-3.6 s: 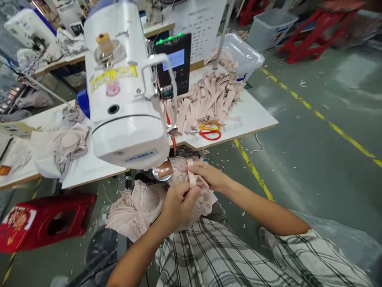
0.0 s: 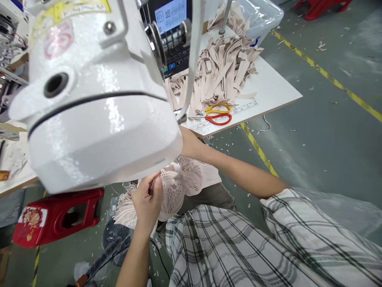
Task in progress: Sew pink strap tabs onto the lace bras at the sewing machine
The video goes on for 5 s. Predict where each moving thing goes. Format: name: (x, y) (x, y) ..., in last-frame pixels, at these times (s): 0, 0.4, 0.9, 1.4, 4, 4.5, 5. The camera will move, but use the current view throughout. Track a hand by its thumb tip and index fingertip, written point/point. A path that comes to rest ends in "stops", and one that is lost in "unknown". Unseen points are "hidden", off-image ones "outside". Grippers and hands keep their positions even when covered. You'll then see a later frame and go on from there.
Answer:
pink lace bra: (173, 190) (172, 188) (175, 185) (177, 185) (180, 202) (259, 219) (191, 182)
pink strap: hidden hidden hidden hidden (226, 230) (233, 147) (255, 146)
left hand: (157, 180)/(159, 173) (157, 178)/(159, 172) (161, 172)/(163, 165) (161, 173)/(164, 165) (170, 190)/(171, 199) (233, 215)/(227, 220) (156, 184)/(154, 181)
right hand: (164, 145)/(162, 143) (163, 145)/(161, 143) (168, 142)/(166, 143) (169, 141)/(169, 143) (209, 243)/(196, 243) (257, 131)/(265, 134) (298, 105)/(302, 120)

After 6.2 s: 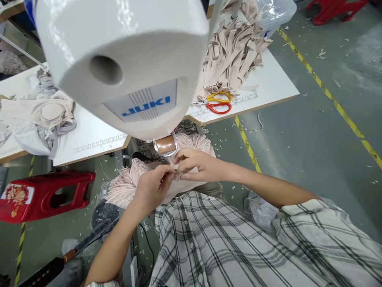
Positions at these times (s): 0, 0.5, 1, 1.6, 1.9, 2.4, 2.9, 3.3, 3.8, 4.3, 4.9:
pink lace bra: (185, 180) (186, 186) (183, 186) (185, 177) (188, 176) (188, 177) (184, 169) (182, 164) (176, 160) (185, 155) (188, 151)
pink strap: (177, 171) (174, 172) (176, 168) (176, 161) (189, 158) (187, 162) (176, 147) (172, 144) (172, 145) hidden hidden
left hand: (170, 173)/(173, 173) (170, 175)/(172, 176) (174, 167)/(176, 166) (171, 168)/(174, 165) (177, 170)/(180, 167) (176, 165)/(180, 160) (166, 155)/(164, 154) (153, 158)/(165, 150) (150, 158)/(164, 151) (165, 153)/(164, 147) (166, 154)/(165, 154)
right hand: (182, 176)/(179, 177) (180, 181)/(179, 183) (181, 175)/(177, 179) (182, 157)/(180, 160) (183, 162)/(183, 168) (185, 166)/(185, 172) (172, 150)/(172, 152) (170, 142)/(172, 149) (173, 150)/(166, 144) (175, 137)/(164, 132) (173, 133)/(162, 128)

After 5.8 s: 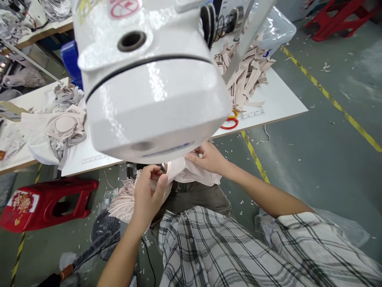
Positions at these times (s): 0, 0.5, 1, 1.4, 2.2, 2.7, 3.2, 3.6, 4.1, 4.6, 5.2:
pink lace bra: (191, 172) (185, 227) (177, 204) (184, 202) (199, 197) (199, 215) (197, 228) (195, 228) (195, 229) (196, 226) (188, 208)
pink strap: hidden hidden (170, 181) (169, 183) (171, 178) (172, 187) (180, 198) (176, 201) (178, 204) (179, 200) (176, 186)
red and yellow scissors: (230, 120) (230, 120) (230, 120) (230, 120) (225, 116) (227, 133) (222, 249) (222, 258) (219, 252) (213, 240) (203, 213)
left hand: (163, 174)/(159, 169) (158, 192)/(160, 205) (162, 182)/(166, 184) (168, 185)/(172, 181) (172, 183)/(172, 193) (173, 188)/(177, 191) (180, 202)/(187, 203) (176, 204)/(182, 203) (177, 202)/(182, 203) (181, 202)/(188, 209) (176, 186)/(180, 192)
right hand: (184, 154)/(182, 147) (174, 219)/(170, 210) (169, 192)/(167, 189) (172, 185)/(168, 177) (229, 118)/(221, 110) (235, 138)/(230, 125) (216, 216)/(207, 200) (215, 217)/(206, 203) (217, 218)/(208, 203) (211, 214)/(201, 199) (207, 210)/(199, 192)

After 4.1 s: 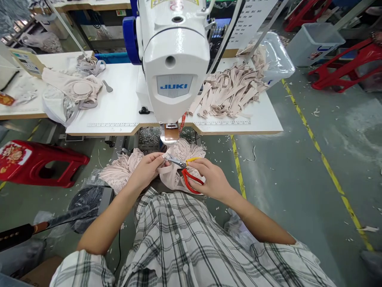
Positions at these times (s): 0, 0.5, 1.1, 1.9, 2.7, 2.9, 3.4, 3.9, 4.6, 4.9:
pink lace bra: (174, 177) (175, 177) (172, 165) (177, 160) (172, 161) (171, 162) (172, 162) (182, 165) (186, 162) (187, 145)
pink strap: (166, 159) (167, 158) (167, 149) (163, 144) (165, 148) (163, 148) (165, 148) (163, 149) (186, 139) (177, 132)
red and yellow scissors: (187, 171) (186, 169) (184, 160) (196, 157) (184, 151) (182, 151) (185, 154) (213, 118) (215, 99) (215, 99)
left hand: (166, 156)/(170, 160) (169, 159)/(173, 166) (168, 147)/(170, 155) (161, 145)/(165, 148) (166, 146)/(168, 150) (165, 147)/(168, 150) (165, 148)/(166, 151) (158, 148)/(162, 149) (180, 142)/(176, 155) (172, 141)/(172, 137)
right hand: (191, 179)/(188, 165) (188, 177)/(184, 163) (186, 176)/(183, 160) (197, 169)/(192, 160) (184, 169)/(181, 155) (182, 167)/(179, 156) (186, 165)/(181, 158) (215, 122)/(214, 118) (188, 139)/(184, 145) (180, 124)/(183, 125)

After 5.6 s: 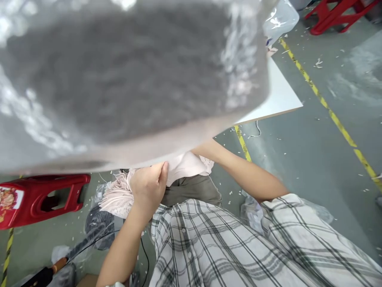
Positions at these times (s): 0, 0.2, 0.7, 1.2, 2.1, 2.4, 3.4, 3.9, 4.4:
pink lace bra: (186, 166) (186, 165) (186, 163) (184, 167) (172, 174) (171, 175) (204, 217) (194, 236) (209, 190)
pink strap: hidden hidden hidden hidden hidden hidden (207, 211) (197, 190) hidden
left hand: (165, 166)/(166, 162) (164, 165)/(166, 160) (164, 163)/(164, 156) (161, 165)/(161, 160) (146, 169)/(151, 163) (146, 170)/(151, 163) (203, 233)/(203, 233) (188, 232)/(191, 223) (185, 176)/(178, 165)
right hand: (169, 135)/(170, 136) (169, 134)/(170, 135) (169, 134)/(171, 134) (167, 135)/(172, 136) (170, 143)/(167, 139) (172, 146)/(172, 149) (219, 195)/(207, 190) (228, 177)/(227, 180) unknown

